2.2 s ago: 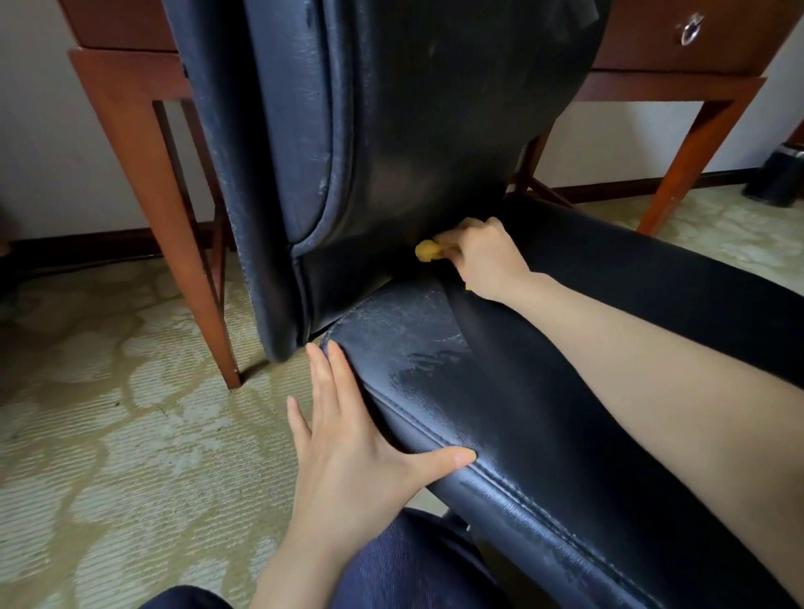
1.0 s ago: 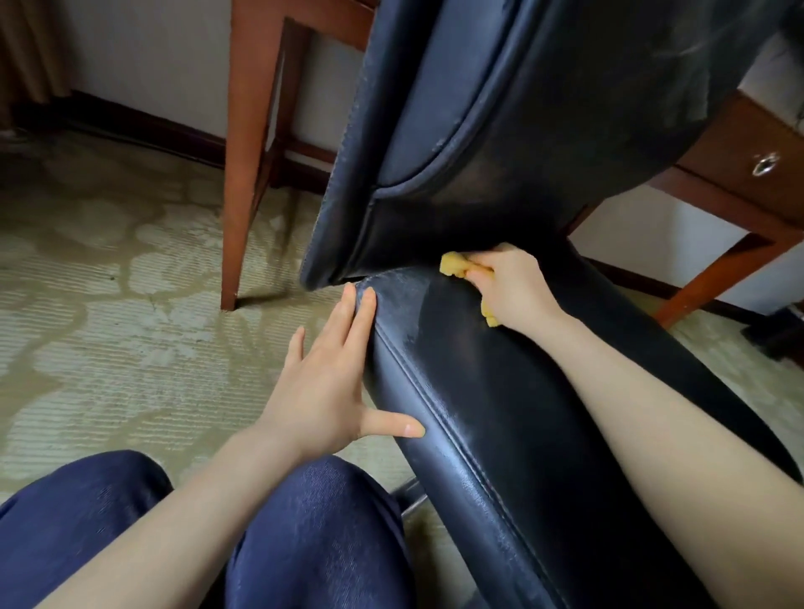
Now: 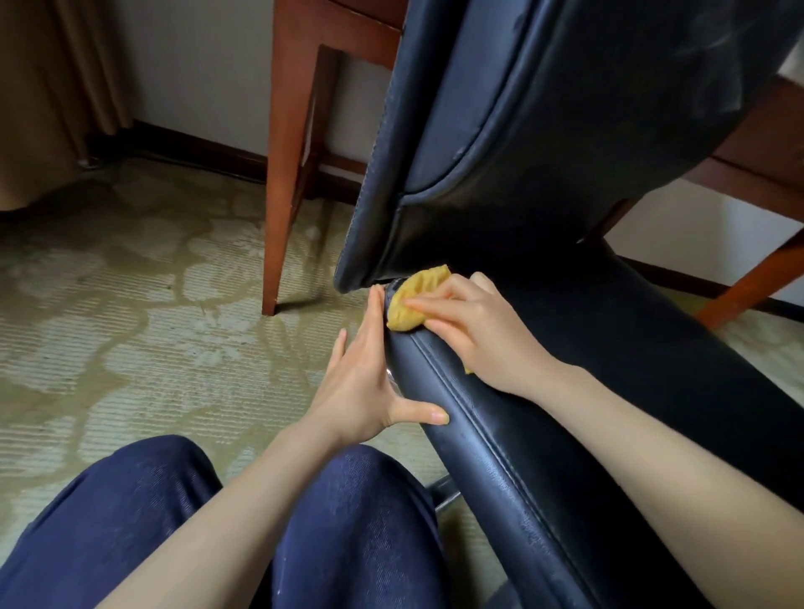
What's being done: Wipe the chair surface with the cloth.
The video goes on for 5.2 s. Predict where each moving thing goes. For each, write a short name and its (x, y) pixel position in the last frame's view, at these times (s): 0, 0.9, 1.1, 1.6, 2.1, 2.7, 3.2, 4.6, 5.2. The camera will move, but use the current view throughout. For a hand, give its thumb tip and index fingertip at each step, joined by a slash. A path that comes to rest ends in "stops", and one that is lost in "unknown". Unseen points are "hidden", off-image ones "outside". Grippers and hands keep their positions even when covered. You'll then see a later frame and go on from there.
yellow cloth: (421, 298) (454, 271) (435, 265) (362, 295) (447, 400) (387, 345) (386, 321) (456, 388) (452, 555)
black leather swivel chair: (546, 295) (546, 295) (546, 295) (546, 295) (546, 295) (546, 295) (546, 295) (541, 305) (564, 311)
left hand: (462, 419)/(378, 277) (453, 414)/(357, 288) (442, 416)/(330, 335) (445, 409)/(325, 326) (374, 393)/(370, 327) (324, 381)/(327, 297) (313, 386)/(324, 311) (394, 393)/(438, 322) (440, 394)/(469, 329)
right hand: (428, 318)/(403, 299) (462, 264)/(446, 261) (452, 258)/(444, 262) (368, 289)/(346, 284) (496, 437)/(458, 449) (395, 366)/(387, 377) (384, 360)/(375, 369) (473, 408)/(447, 411) (507, 573)/outside

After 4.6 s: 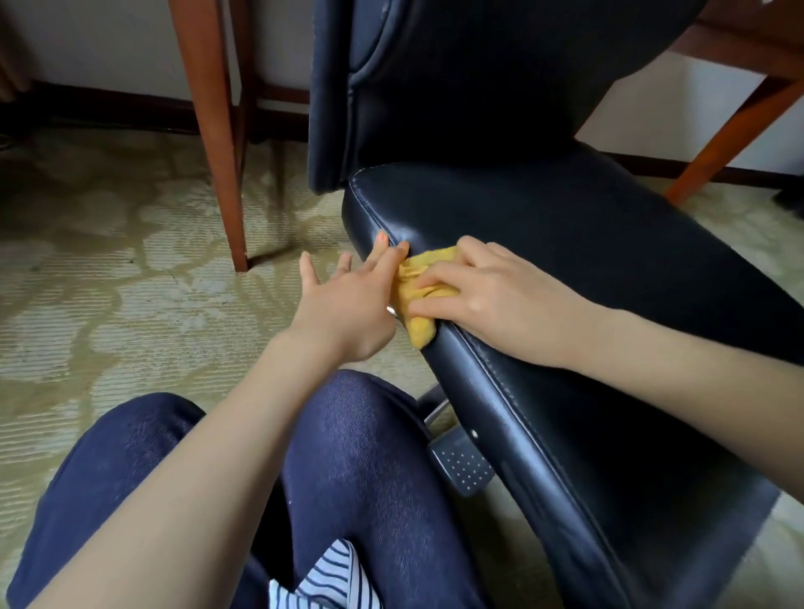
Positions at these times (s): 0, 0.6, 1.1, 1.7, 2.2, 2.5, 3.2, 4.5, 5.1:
yellow cloth: (425, 288) (438, 421) (479, 383) (547, 222) (423, 209) (327, 294) (631, 523) (662, 335) (615, 406)
black leather swivel chair: (502, 201) (528, 202) (528, 206) (551, 205) (567, 219) (570, 228) (591, 224) (633, 252) (651, 265)
left hand: (370, 306)/(401, 232) (410, 295)/(430, 231) (451, 312)/(442, 256) (415, 241)/(413, 212) (373, 443)/(310, 275) (293, 419)/(268, 297) (410, 445)/(365, 332) (653, 548)/(592, 391) (553, 421)/(492, 320)
right hand: (443, 302)/(420, 311) (485, 423)/(457, 462) (505, 383)/(471, 390) (557, 215)/(527, 215) (433, 213)/(395, 213) (345, 335)/(312, 325) (650, 551)/(598, 523) (659, 325)/(632, 316) (608, 432)/(594, 401)

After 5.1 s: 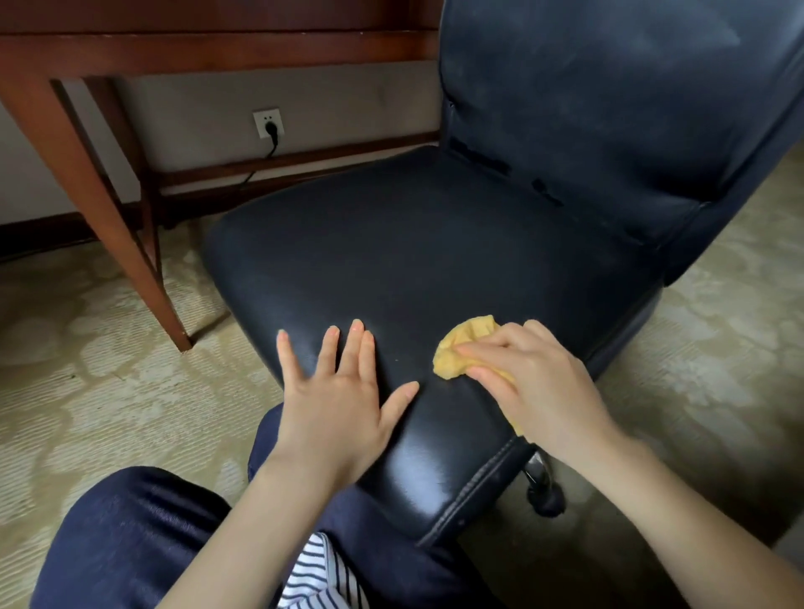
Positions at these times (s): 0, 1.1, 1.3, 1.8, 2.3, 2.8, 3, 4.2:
yellow cloth: (467, 352) (541, 400) (486, 444) (394, 221) (378, 227) (378, 223) (382, 219) hidden
black leather swivel chair: (502, 232) (516, 248) (527, 252) (545, 258) (529, 277) stops
left hand: (410, 379)/(363, 318) (485, 365)/(470, 318) (462, 365)/(458, 314) (346, 221)/(341, 187) (342, 236)/(336, 208) (341, 239)/(339, 208) (344, 207)/(338, 169) unknown
right hand: (468, 374)/(451, 354) (533, 407)/(543, 384) (482, 448)/(477, 424) (387, 222)/(381, 208) (370, 234)/(370, 228) (373, 232)/(370, 223) (367, 208)/(364, 212) unknown

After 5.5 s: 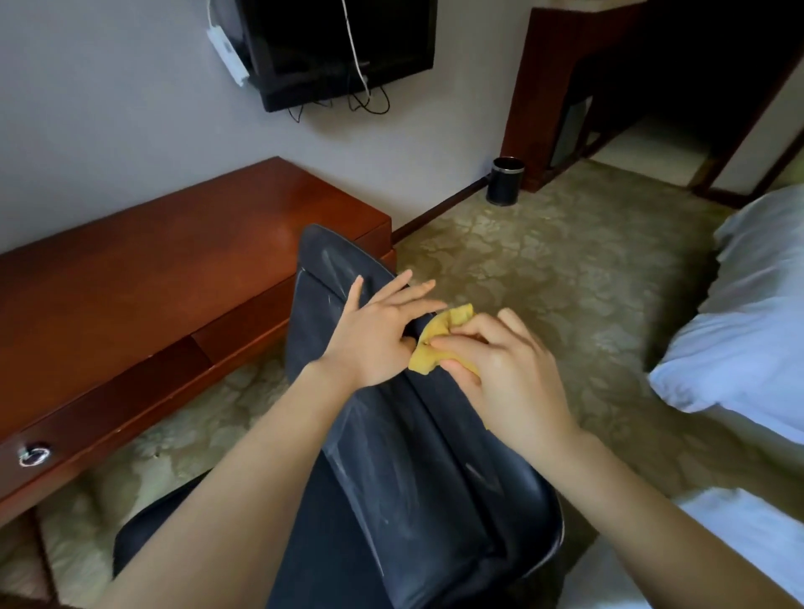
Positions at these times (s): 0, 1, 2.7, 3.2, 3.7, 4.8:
yellow cloth: (442, 339) (325, 250) (122, 282) (229, 266) (211, 263) (66, 278)
left hand: (406, 333)/(451, 296) (329, 311)/(284, 268) (186, 313)/(146, 295) (173, 331)/(135, 297) (145, 333)/(102, 300) (145, 348)/(89, 302)
right hand: (448, 366)/(436, 342) (328, 249)/(315, 259) (118, 275)/(117, 290) (261, 264)/(262, 263) (239, 260)/(237, 271) (87, 274)/(87, 293)

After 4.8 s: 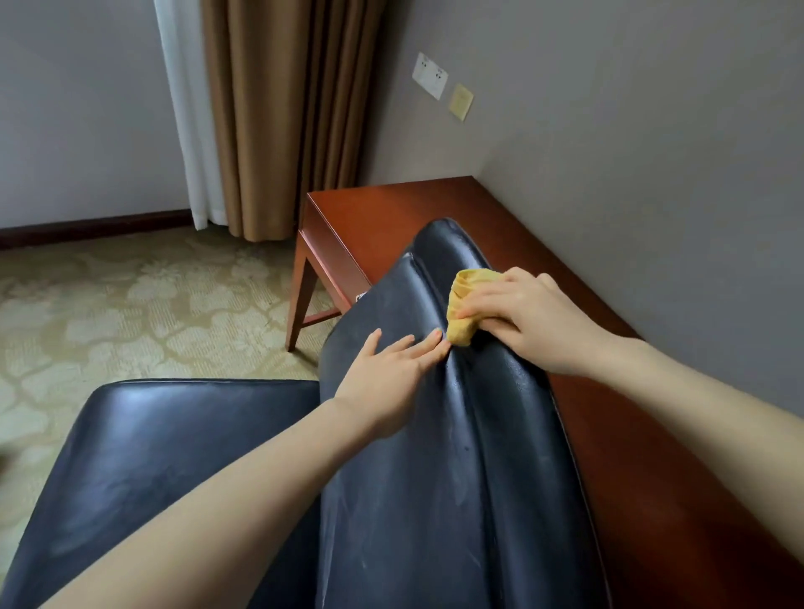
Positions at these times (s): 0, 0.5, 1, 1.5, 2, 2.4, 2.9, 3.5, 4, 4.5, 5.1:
yellow cloth: (469, 303) (474, 310) (399, 246) (456, 277) (513, 542) (465, 477) (403, 283) (419, 495) (505, 606) (492, 346) outside
left hand: (396, 381)/(451, 324) (398, 373)/(457, 332) (401, 379)/(455, 324) (404, 366)/(454, 330) (403, 413)/(454, 345) (387, 401)/(429, 339) (329, 395)/(356, 336) (360, 408)/(403, 355) (414, 468)/(453, 402) (403, 456)/(452, 397) (365, 489)/(432, 449)
right hand: (478, 320)/(452, 323) (489, 326)/(465, 324) (418, 234)/(400, 241) (463, 293)/(439, 290) outside/(494, 596) (482, 491)/(466, 516) (418, 297)/(403, 307) (431, 521)/(409, 512) outside (490, 373)/(476, 377) outside

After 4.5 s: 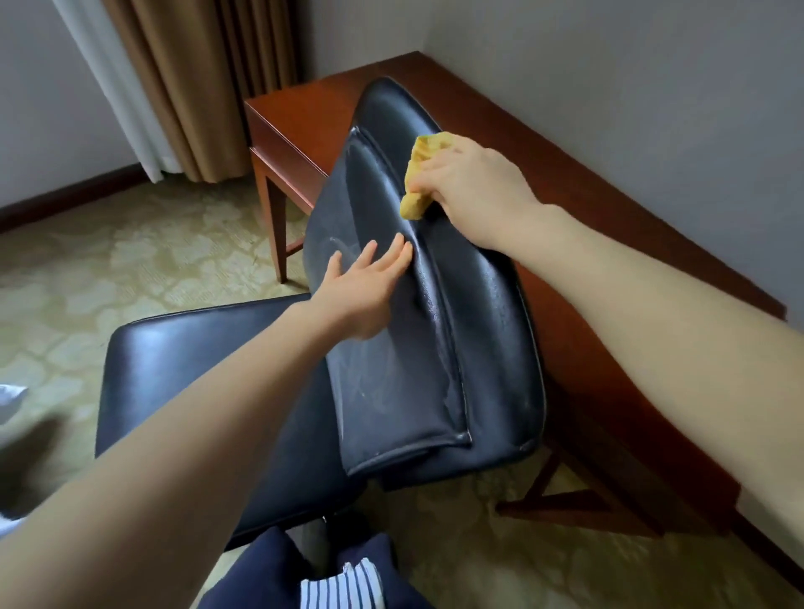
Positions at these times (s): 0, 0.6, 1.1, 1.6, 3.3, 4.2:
yellow cloth: (425, 170) (437, 423) (388, 279) (335, 181) (354, 356) (437, 322)
left hand: (373, 292)/(406, 235) (343, 317)/(393, 274) (302, 330)/(328, 280) (317, 318)/(313, 275) (328, 306)/(367, 250) (368, 322)/(424, 263)
right hand: (427, 194)/(418, 205) (441, 450)/(421, 435) (389, 282)/(382, 296) (344, 186)/(341, 190) (342, 372)/(344, 361) (440, 348)/(428, 318)

